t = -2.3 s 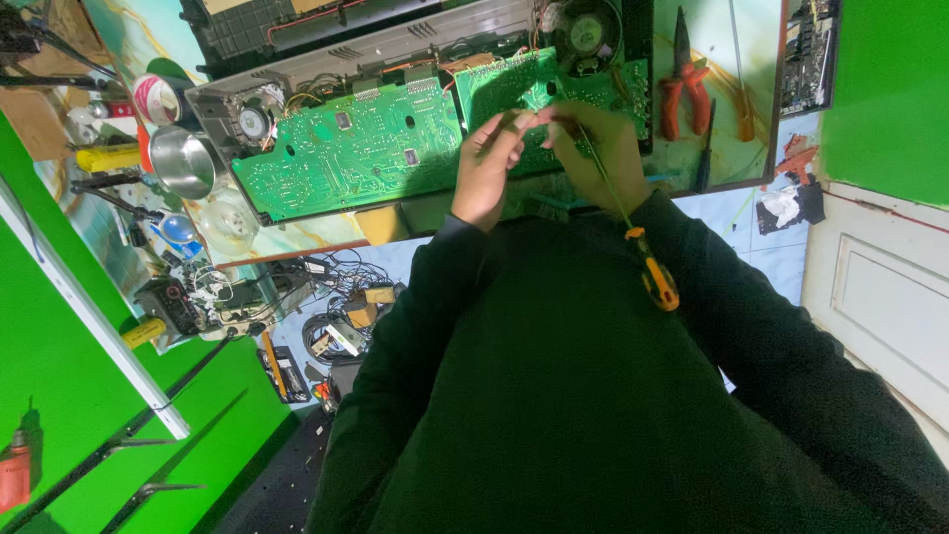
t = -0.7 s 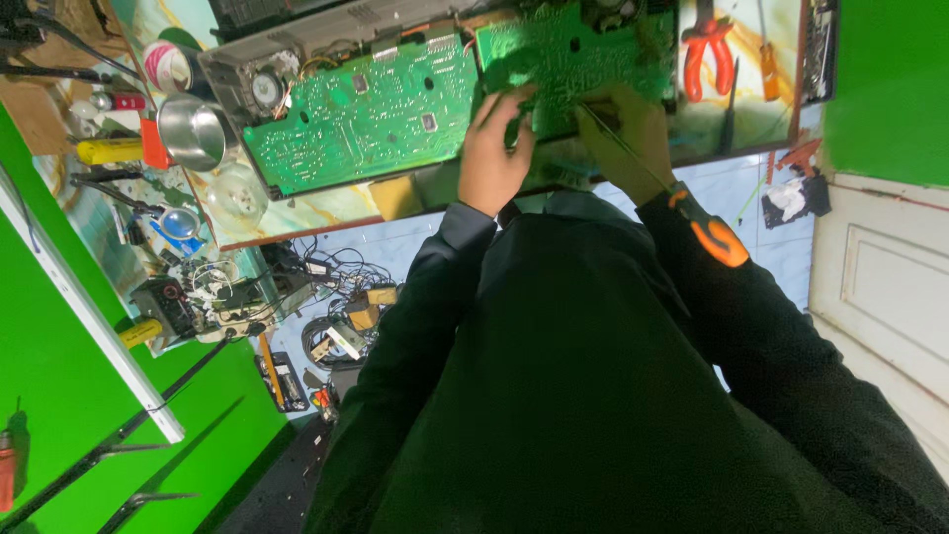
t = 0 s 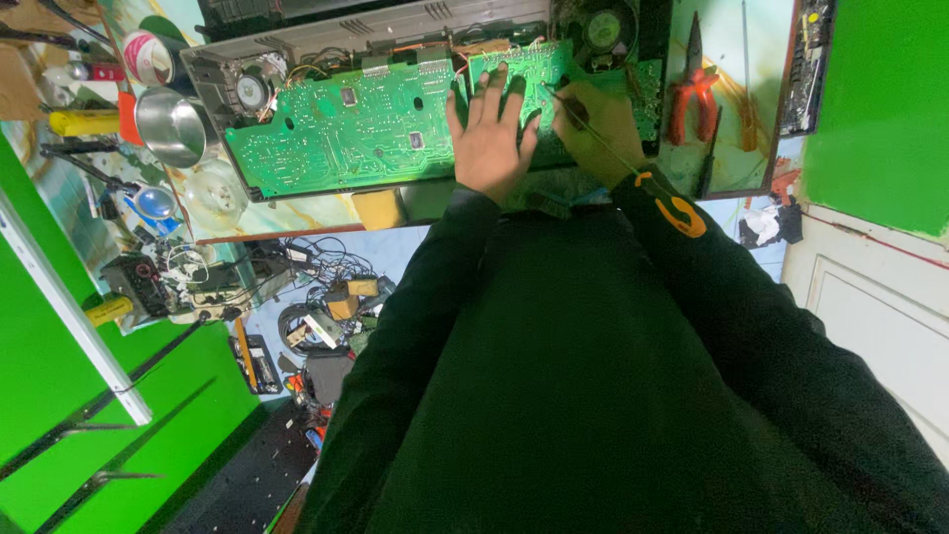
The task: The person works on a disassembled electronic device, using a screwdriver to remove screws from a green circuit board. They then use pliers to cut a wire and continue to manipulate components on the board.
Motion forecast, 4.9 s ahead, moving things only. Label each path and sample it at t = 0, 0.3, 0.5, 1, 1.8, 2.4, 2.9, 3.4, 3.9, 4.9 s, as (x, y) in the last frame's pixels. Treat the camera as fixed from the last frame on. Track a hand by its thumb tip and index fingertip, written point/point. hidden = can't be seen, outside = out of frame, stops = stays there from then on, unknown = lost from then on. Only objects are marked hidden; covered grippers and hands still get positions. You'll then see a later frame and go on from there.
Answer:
long screwdriver with orange and black handle: (639, 177) (628, 174) (626, 165) (604, 109) (588, 130) (587, 122) (553, 138) (553, 116) (569, 129) (572, 104)
left hand: (533, 120)/(518, 83) (541, 114)/(520, 96) (540, 113)/(519, 95) (561, 148)/(562, 82) (578, 135)/(582, 105) (579, 139)/(580, 110) (564, 140)/(562, 122) (582, 134)/(583, 111) (563, 140)/(564, 121) (566, 119)/(571, 82)
right hand: (555, 108)/(559, 101) (553, 105)/(558, 100) (549, 99)/(558, 96) (557, 99)/(562, 89) (590, 147)/(588, 107) (581, 143)/(579, 102) (552, 166)/(550, 132) (574, 147)/(561, 106) (585, 134)/(561, 105) (574, 124)/(551, 61)

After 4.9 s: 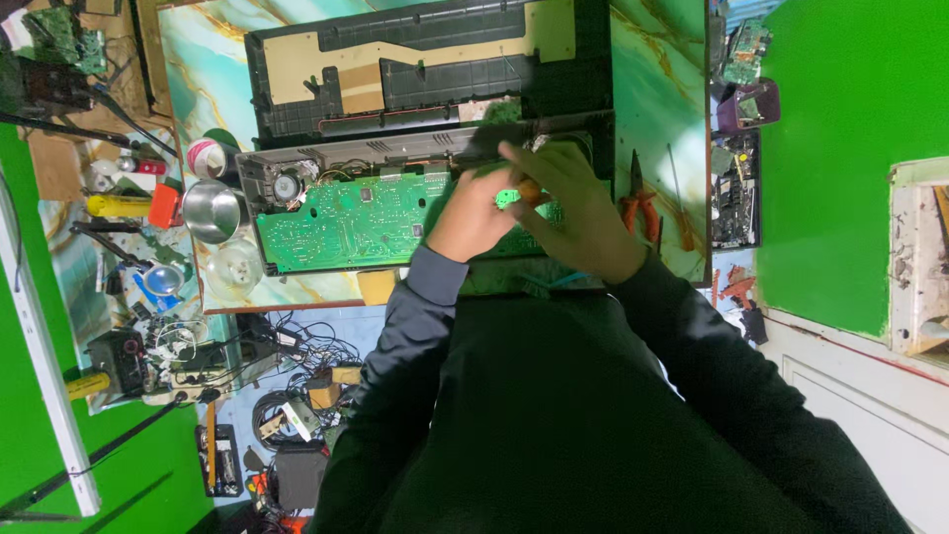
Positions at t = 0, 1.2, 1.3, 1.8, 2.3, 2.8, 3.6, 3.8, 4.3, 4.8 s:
long screwdriver with orange and black handle: (528, 191) (530, 186) (536, 169) (537, 165) (535, 181) (534, 167) (567, 165) (555, 162) (526, 166) (529, 185)
left hand: (527, 204)/(530, 178) (536, 187)/(543, 169) (535, 196)/(540, 172) (528, 192)/(532, 170) (526, 193)/(534, 178) (534, 185)/(537, 158) (537, 190)/(543, 177) (544, 186)/(538, 161) (528, 187)/(529, 164) (529, 199)/(533, 177)
right hand: (528, 203)/(509, 159) (533, 191)/(527, 162) (536, 183)/(531, 152) (539, 175)/(531, 128) (532, 188)/(524, 147) (533, 184)/(520, 138) (540, 158)/(550, 126) (527, 161)/(550, 144) (535, 171)/(521, 150) (530, 186)/(523, 168)

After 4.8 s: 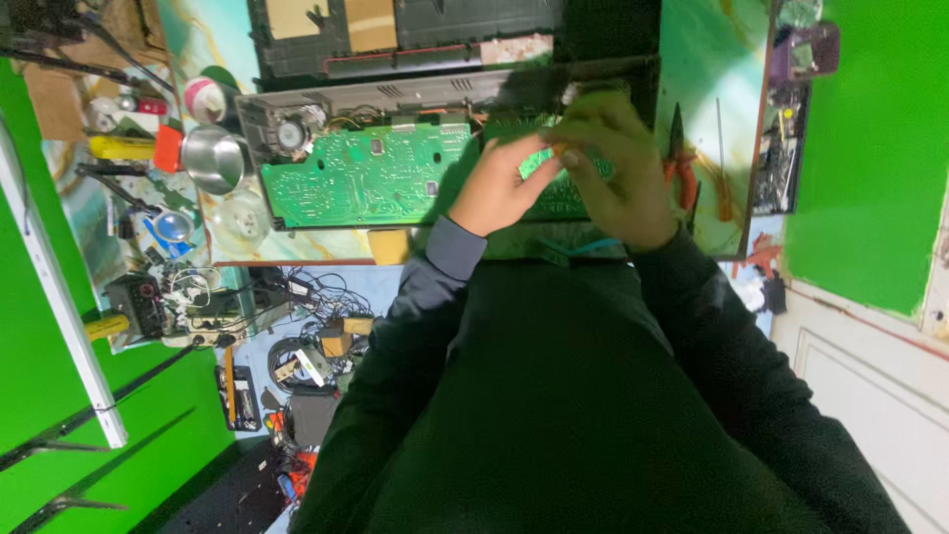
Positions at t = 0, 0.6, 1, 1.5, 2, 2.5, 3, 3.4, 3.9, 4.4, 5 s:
long screwdriver with orange and black handle: (559, 150) (566, 165) (559, 159) (542, 152) (555, 144) (556, 153) (537, 157) (563, 147) (561, 136) (555, 139) (544, 145)
left hand: (557, 165)/(563, 139) (555, 178)/(558, 144) (549, 175)/(552, 146) (546, 164)/(551, 142) (548, 166)/(549, 127) (558, 169)/(569, 131) (546, 165)/(561, 135) (553, 161)/(553, 118) (555, 163)/(562, 124) (554, 165)/(554, 146) (543, 171)/(554, 159)
right hand: (562, 153)/(555, 132) (552, 181)/(551, 149) (554, 181)/(543, 136) (555, 179)/(537, 140) (561, 163)/(556, 121) (556, 164)/(535, 113) (544, 174)/(558, 145) (542, 163)/(549, 129) (570, 149)/(558, 116) (573, 157)/(555, 120) (545, 173)/(546, 117)

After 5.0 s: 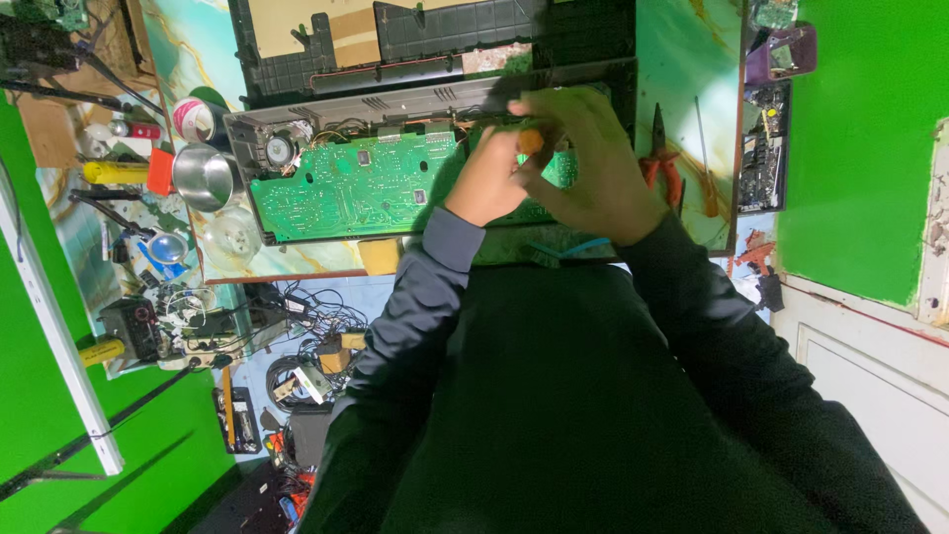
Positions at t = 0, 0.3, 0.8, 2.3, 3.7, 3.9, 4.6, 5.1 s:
long screwdriver with orange and black handle: (529, 142) (546, 111) (538, 118) (492, 176) (474, 265) (484, 258) (498, 243) (499, 240)
left hand: (530, 168)/(540, 156) (539, 148)/(548, 120) (539, 143)/(542, 117) (485, 192)/(493, 199) (430, 266)/(429, 262) (431, 262)/(430, 255) (435, 252)/(432, 241) (406, 254)/(397, 241)
right hand: (529, 163)/(527, 107) (551, 121)/(540, 77) (542, 126)/(530, 74) (559, 197)/(566, 182) (492, 272)/(499, 261) (498, 263)/(502, 250) (517, 250)/(518, 234) (520, 250)/(519, 236)

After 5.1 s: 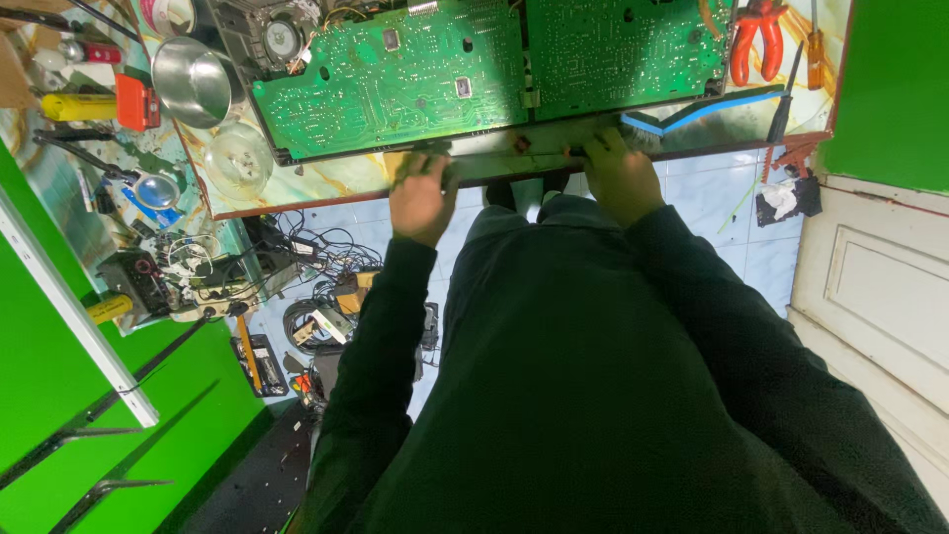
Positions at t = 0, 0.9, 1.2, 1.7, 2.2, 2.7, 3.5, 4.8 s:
long screwdriver with orange and black handle: (564, 151) (576, 128) (576, 128) (576, 128) (576, 128) (576, 128) (576, 128) hidden
red-handled needle-nose pliers: (759, 19) (759, 19) (759, 19) (759, 19) (770, 6) (758, 30) (656, 75) (618, 59)
left hand: (458, 175)/(446, 162) (528, 161)/(513, 172) (616, 153)/(594, 164) (815, 66)/(816, 57) (758, 81)/(755, 25) (762, 76)/(746, 31) (646, 107)/(645, 96) (610, 91)/(624, 86)
right hand: (588, 162)/(586, 145) (629, 152)/(629, 152) (733, 144)/(731, 133) (904, 62)/(912, 41) (795, 31)/(799, 18) (763, 57)/(771, 28) (690, 89)/(680, 51) (629, 69)/(634, 23)

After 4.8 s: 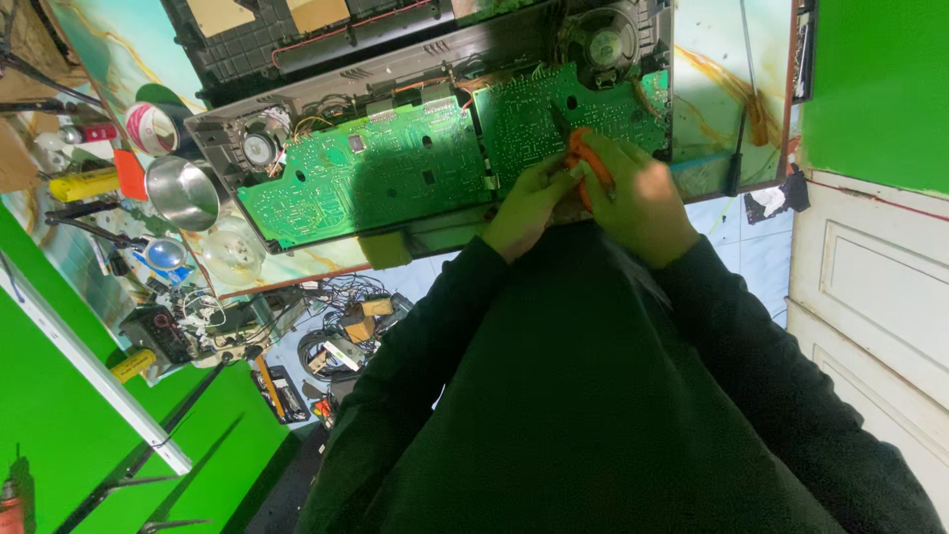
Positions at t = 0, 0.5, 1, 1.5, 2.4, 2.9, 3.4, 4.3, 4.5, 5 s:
red-handled needle-nose pliers: (578, 147) (579, 142) (585, 135) (581, 144) (581, 150) (580, 144) (578, 125) (585, 138) stops
left hand: (576, 170)/(591, 157) (563, 155)/(593, 158) (574, 157)/(601, 151) (567, 150)/(597, 162) (568, 158)/(589, 154) (565, 158)/(588, 161) (568, 144)/(596, 150) stops
right hand: (586, 173)/(586, 134) (587, 173)/(582, 140) (598, 153)/(584, 123) (585, 181)/(583, 152) (586, 179)/(593, 152) (591, 170)/(587, 136) (587, 151)/(572, 121) (588, 178)/(584, 149) (585, 177)/(583, 149) (586, 184)/(584, 147)

